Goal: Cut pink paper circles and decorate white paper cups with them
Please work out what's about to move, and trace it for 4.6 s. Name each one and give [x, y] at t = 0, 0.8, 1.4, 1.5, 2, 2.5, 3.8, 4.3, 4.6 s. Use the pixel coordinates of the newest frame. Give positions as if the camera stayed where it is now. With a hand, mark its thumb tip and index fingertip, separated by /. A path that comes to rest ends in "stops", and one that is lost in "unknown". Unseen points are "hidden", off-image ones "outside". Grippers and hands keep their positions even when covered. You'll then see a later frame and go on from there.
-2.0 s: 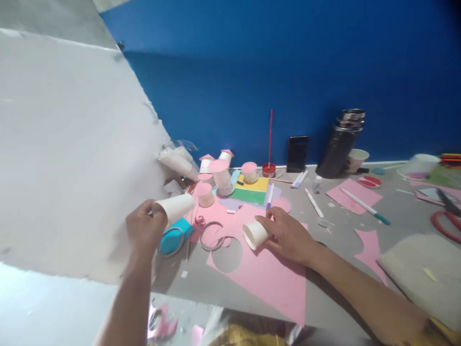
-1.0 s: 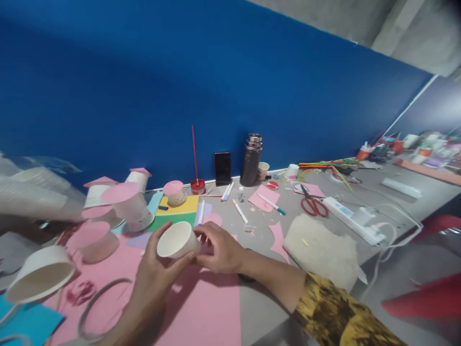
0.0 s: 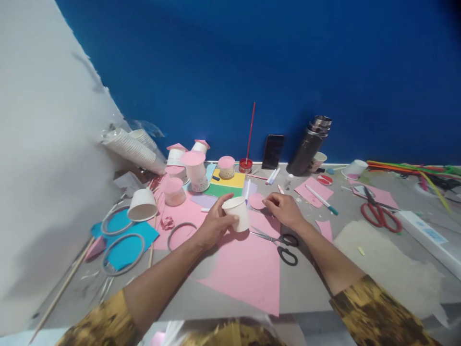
white paper cup: [236, 213] [240, 220] [226, 202] [225, 202] [227, 202] [232, 211] [232, 215] stops
white marker with peach tip: [281, 190] [281, 190] [281, 190] [281, 190] [282, 194] [275, 206] [266, 220] stops
left hand: [240, 218]/[233, 195] [243, 217]/[242, 206] [230, 202]/[228, 200] [229, 200]/[227, 198] [221, 200]/[228, 198] [225, 201]/[237, 202] [231, 203]/[234, 204] stops
right hand: [264, 201]/[268, 208] [249, 222]/[247, 206] [262, 203]/[267, 208] [278, 195]/[281, 195] [281, 188]/[274, 185] [267, 207]/[262, 205] [256, 223]/[255, 220] [253, 227]/[252, 224] [253, 225]/[252, 223]

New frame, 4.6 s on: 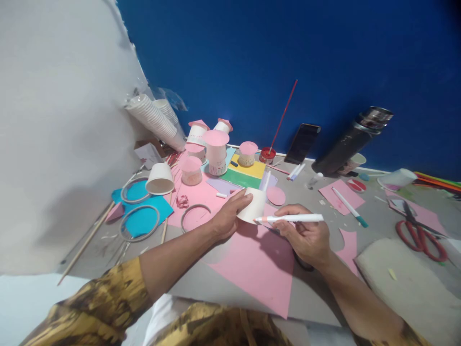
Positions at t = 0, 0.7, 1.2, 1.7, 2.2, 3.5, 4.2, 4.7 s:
white marker with peach tip: [290, 219] [297, 222] [300, 223] [300, 226] [304, 225] [322, 219] [326, 221] [327, 226]
right hand: [275, 221]/[274, 219] [275, 223]/[272, 219] [276, 223]/[274, 222] [274, 226]/[273, 224] [275, 222]/[275, 220] [286, 213]/[286, 212] [284, 216]/[282, 215] [283, 218]/[280, 218]

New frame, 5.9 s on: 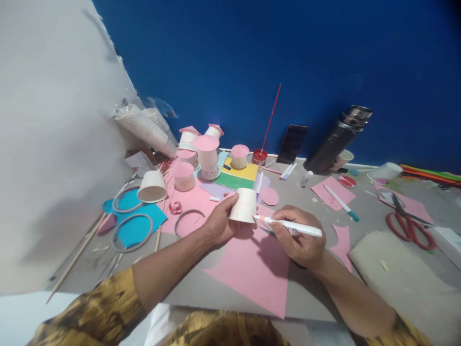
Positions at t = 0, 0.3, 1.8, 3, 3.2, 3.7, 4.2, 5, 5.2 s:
white marker with peach tip: [288, 226] [288, 226] [294, 218] [291, 219] [289, 224] [291, 224] [287, 227] [289, 221] [286, 227]
left hand: [239, 193]/[253, 198] [238, 193]/[253, 199] [247, 200]/[250, 201] [252, 203]/[255, 201] [252, 203]/[255, 201] [252, 204]/[255, 202] [251, 202]/[255, 200] [246, 199]/[255, 199] [246, 197]/[254, 200]
right hand: [273, 220]/[272, 224] [274, 223]/[272, 227] [280, 213]/[279, 216] [276, 214]/[276, 216] [274, 220]/[273, 222] [275, 219]/[274, 224] [274, 225]/[271, 229] [274, 218]/[273, 218] [271, 225]/[269, 228]

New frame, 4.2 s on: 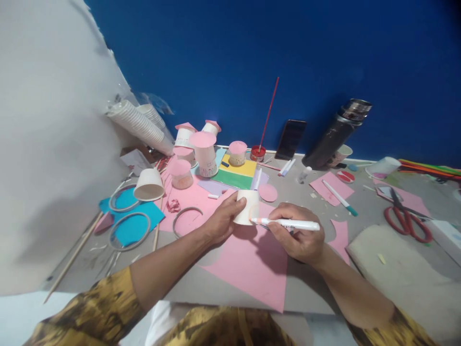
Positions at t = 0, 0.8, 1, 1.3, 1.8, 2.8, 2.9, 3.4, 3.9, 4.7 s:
white marker with peach tip: [285, 223] [286, 217] [284, 223] [290, 213] [289, 222] [286, 225] [289, 218] [285, 225] [290, 216] [294, 214]
left hand: [249, 198]/[253, 196] [244, 195]/[253, 196] [244, 194]/[252, 197] [242, 194]/[251, 196] [239, 191]/[253, 199] [244, 195]/[250, 197] stops
right hand: [272, 221]/[269, 225] [272, 214]/[271, 214] [269, 221]/[266, 224] [275, 212]/[275, 214] [275, 217]/[274, 224] [270, 222]/[269, 226] [274, 216]/[273, 218] [270, 220]/[269, 226] [275, 214]/[274, 217] [280, 211]/[279, 215]

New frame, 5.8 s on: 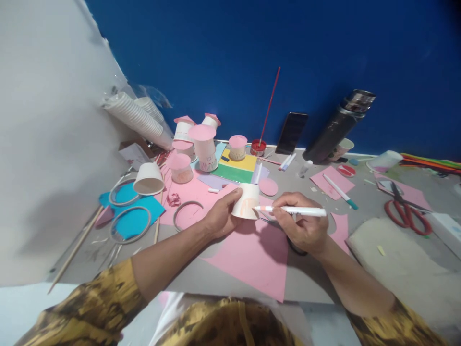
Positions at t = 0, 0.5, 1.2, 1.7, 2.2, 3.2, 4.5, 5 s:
white paper cup: [246, 201] [247, 201] [246, 201] [245, 200] [243, 199] [240, 190] stops
white marker with peach tip: [290, 210] [287, 212] [290, 209] [286, 203] [285, 204] [280, 188] [279, 192] [279, 192]
left hand: [243, 189]/[250, 190] [245, 189]/[252, 192] [245, 189]/[250, 192] [238, 187]/[250, 190] [236, 186]/[251, 190] [234, 180]/[246, 183] stops
right hand: [276, 208]/[275, 215] [271, 211]/[271, 215] [277, 206]/[275, 213] [273, 201]/[272, 207] [272, 206]/[270, 208] [288, 192]/[276, 186] [297, 183]/[299, 188] [355, 177]/[358, 183]

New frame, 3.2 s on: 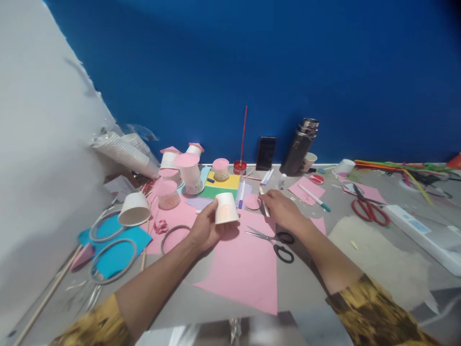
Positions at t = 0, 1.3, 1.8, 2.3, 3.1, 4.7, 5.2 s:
white paper cup: [226, 209] [226, 209] [228, 210] [222, 206] [219, 208] [214, 211] [223, 210]
white marker with teal cap: [314, 197] [314, 197] [314, 197] [309, 181] [371, 164] [388, 173] [296, 189]
left hand: [219, 200]/[231, 201] [220, 200]/[232, 201] [219, 200]/[232, 202] [215, 197]/[229, 200] [216, 199]/[228, 203] [214, 202]/[219, 201] [215, 199]/[231, 201]
right hand: [271, 204]/[260, 200] [277, 195]/[281, 200] [323, 183]/[327, 189] [309, 182]/[308, 185] [375, 158]/[377, 159] [386, 164]/[390, 166] [294, 183]/[297, 189]

